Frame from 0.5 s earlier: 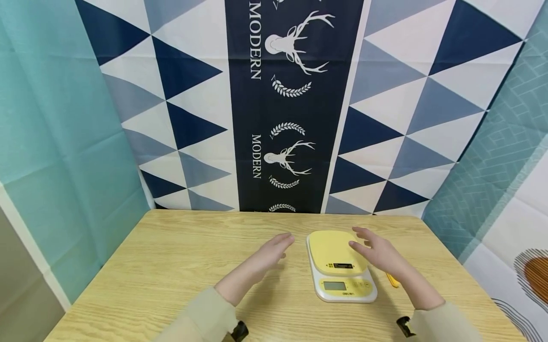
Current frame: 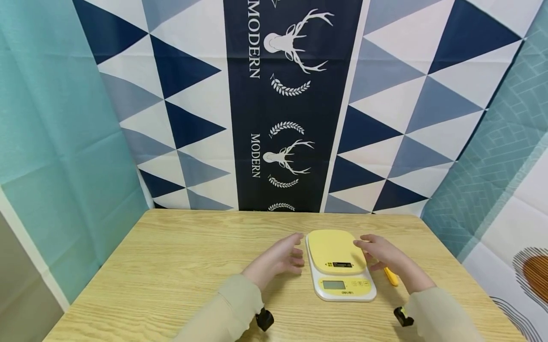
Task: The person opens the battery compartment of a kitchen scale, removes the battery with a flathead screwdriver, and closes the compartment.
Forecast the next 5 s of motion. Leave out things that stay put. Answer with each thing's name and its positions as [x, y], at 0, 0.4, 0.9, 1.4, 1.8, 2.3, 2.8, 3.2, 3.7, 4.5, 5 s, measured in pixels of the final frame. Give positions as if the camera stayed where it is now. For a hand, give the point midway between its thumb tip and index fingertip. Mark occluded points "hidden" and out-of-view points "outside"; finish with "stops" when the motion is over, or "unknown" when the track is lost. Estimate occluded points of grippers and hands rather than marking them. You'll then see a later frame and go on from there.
yellow and white kitchen scale: [339, 264] [340, 264] [339, 264] [339, 263] [338, 263] [334, 259] [332, 256] [327, 252] [318, 250] [309, 249] [306, 248]
left hand: [311, 239] [318, 243] [320, 246] [319, 248] [318, 249] [315, 246] [310, 242] [304, 236] [295, 232] [286, 230] [282, 233]
right hand: [367, 241] [366, 251] [367, 251] [368, 250] [369, 248] [367, 247] [364, 243] [360, 237] [352, 231] [347, 231] [347, 237]

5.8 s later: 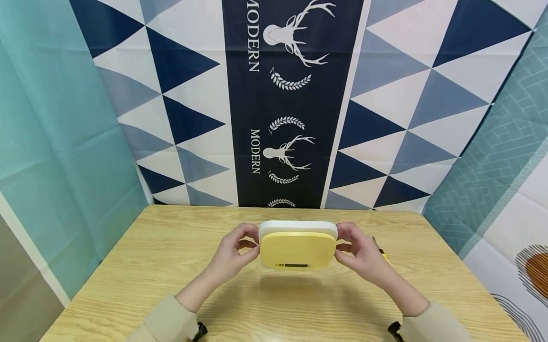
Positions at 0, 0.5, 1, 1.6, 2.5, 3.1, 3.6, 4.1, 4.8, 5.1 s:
yellow and white kitchen scale: [297, 246] [292, 254] [289, 263] [289, 267] [287, 273] stops
small white battery cover: hidden hidden hidden [271, 257] [270, 269] [270, 274] stops
left hand: [270, 241] [264, 250] [262, 260] [263, 264] [267, 276] [268, 285] [268, 284] [270, 265] [266, 238] [266, 233]
right hand: [341, 243] [335, 255] [332, 265] [328, 268] [326, 281] [325, 287] [325, 284] [330, 270] [334, 268] [334, 275]

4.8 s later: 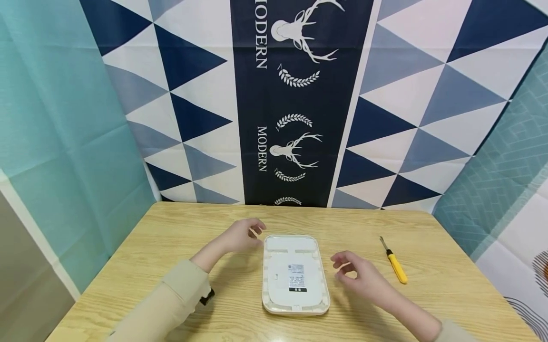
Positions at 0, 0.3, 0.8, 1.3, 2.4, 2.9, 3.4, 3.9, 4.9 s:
yellow and white kitchen scale: [295, 274] [295, 274] [294, 273] [295, 274] [295, 275] [296, 271] [295, 266] [295, 263] [292, 256]
small white battery cover: [278, 275] [278, 275] [278, 275] [278, 275] [279, 277] [279, 273] [280, 270] [283, 269] [287, 266]
left hand: [272, 236] [272, 232] [278, 233] [281, 237] [280, 238] [277, 235] [272, 233] [268, 233] [261, 239]
right hand: [342, 268] [342, 275] [337, 287] [335, 291] [336, 293] [338, 285] [339, 275] [339, 266] [342, 252]

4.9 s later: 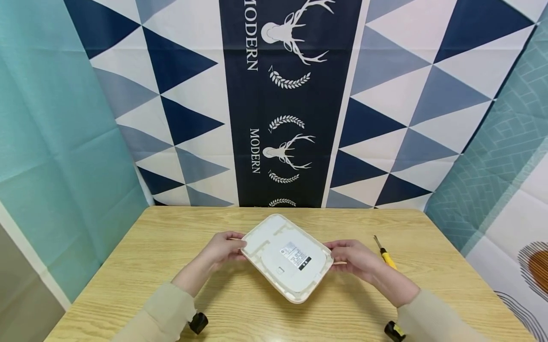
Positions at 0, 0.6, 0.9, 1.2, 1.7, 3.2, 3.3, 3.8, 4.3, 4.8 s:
small white battery cover: [282, 267] [287, 269] [290, 275] [292, 276] stops
left hand: [256, 241] [256, 252] [256, 262] [255, 270] [257, 279] [254, 270] [254, 266] [259, 258] stops
right hand: [336, 251] [336, 245] [334, 245] [330, 242] [325, 239] [324, 237] [323, 237] [314, 249] [308, 266] [302, 278]

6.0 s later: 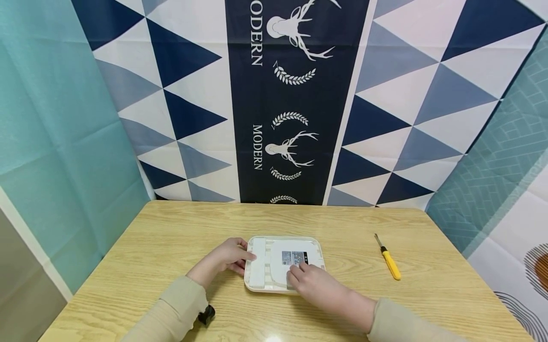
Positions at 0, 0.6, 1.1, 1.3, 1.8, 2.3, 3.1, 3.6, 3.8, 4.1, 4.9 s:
small white battery cover: [292, 274] [292, 273] [293, 267] [295, 263] [304, 258] hidden hidden hidden hidden [333, 236] [338, 237]
right hand: [303, 275] [304, 275] [306, 267] [307, 263] [318, 253] [332, 244] [345, 232] [347, 234] [346, 237] [345, 238] [353, 236]

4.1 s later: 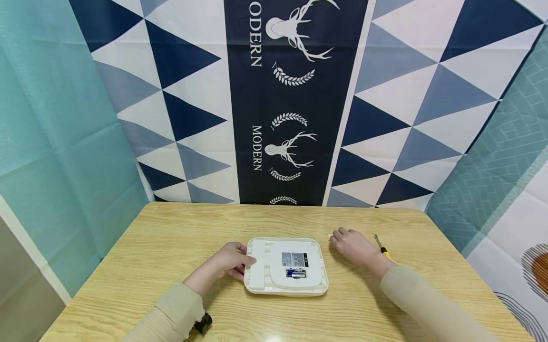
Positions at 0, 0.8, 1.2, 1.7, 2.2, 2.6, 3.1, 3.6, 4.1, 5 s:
yellow-handled flathead screwdriver: [386, 254] [386, 254] [386, 254] [386, 254] [386, 254] [377, 250] [372, 250] [371, 251] [368, 247] [337, 231]
right hand: [344, 239] [353, 237] [360, 237] [378, 243] [389, 249] [395, 255] [392, 250] [390, 249] [386, 244] [367, 229]

